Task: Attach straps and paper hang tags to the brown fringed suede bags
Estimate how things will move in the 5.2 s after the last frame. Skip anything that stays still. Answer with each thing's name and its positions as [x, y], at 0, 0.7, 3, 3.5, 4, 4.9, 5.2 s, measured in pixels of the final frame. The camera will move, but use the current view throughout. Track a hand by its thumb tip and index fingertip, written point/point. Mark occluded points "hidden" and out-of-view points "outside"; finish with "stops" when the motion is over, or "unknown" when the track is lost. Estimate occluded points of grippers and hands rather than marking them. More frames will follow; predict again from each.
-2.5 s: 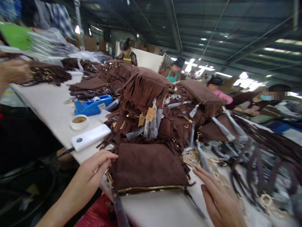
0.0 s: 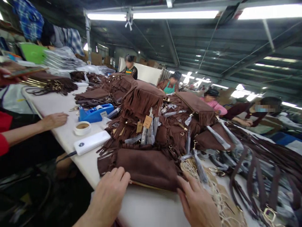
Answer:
brown paper hang tag with string: hidden hidden [238, 193] [254, 197] [237, 198] hidden hidden
left hand: [119, 181]/[127, 183] [116, 199]/[122, 201] unknown
right hand: [178, 189]/[175, 180] [144, 186]/[135, 177] [235, 187]/[235, 191] [244, 181]/[255, 187] [223, 174]/[227, 180] unknown

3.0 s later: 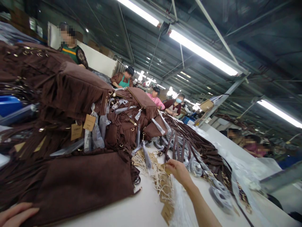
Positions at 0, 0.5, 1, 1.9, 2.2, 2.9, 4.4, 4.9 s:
brown fringed suede bag: [83, 186] [83, 186] [83, 186] [83, 186] [82, 197] [88, 190] [78, 197] [83, 194]
brown paper hang tag with string: [168, 169] [175, 172] [164, 189] hidden hidden outside hidden hidden
right hand: [167, 165]/[166, 168] [170, 162]/[175, 164] [156, 170]/[159, 173] unknown

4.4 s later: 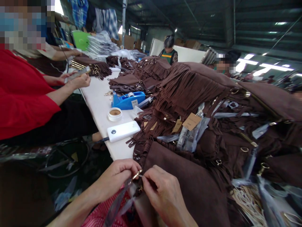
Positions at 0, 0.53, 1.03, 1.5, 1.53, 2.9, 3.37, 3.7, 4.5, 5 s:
brown fringed suede bag: [189, 189] [187, 186] [189, 187] [188, 182] [188, 182] [186, 183] [188, 183] [191, 180] stops
left hand: [130, 176]/[135, 182] [134, 180]/[140, 178] [133, 176]/[138, 178] [131, 175]/[137, 180] [131, 176]/[137, 182] [135, 177]/[137, 187] [137, 183]/[135, 189] [132, 168]/[133, 175] [143, 153]/[145, 157] [143, 170]/[142, 177]
right hand: [147, 178]/[145, 187] [146, 179]/[144, 189] [146, 181]/[141, 178] [147, 181]/[144, 191] [148, 181]/[145, 191] [147, 183]/[144, 194] [147, 183]/[145, 194] [150, 186]/[146, 185] [144, 166]/[143, 173] [148, 162]/[148, 170]

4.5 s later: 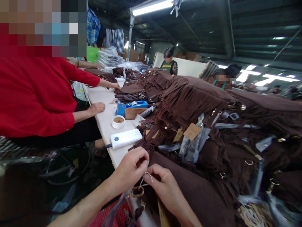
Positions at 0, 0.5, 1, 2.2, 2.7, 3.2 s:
brown paper hang tag with string: [163, 214] [164, 214] [162, 213] [160, 212] [159, 193] [145, 171]
left hand: [144, 161]/[147, 165] [144, 178]/[143, 186] [143, 178]/[142, 185] [145, 174]/[142, 179] [143, 171]/[141, 175] [138, 172]/[135, 169]
right hand: [145, 174]/[144, 181] [149, 171]/[149, 179] [147, 174]/[145, 181] [148, 168]/[147, 176] [158, 178]/[155, 174] [148, 175]/[148, 183]

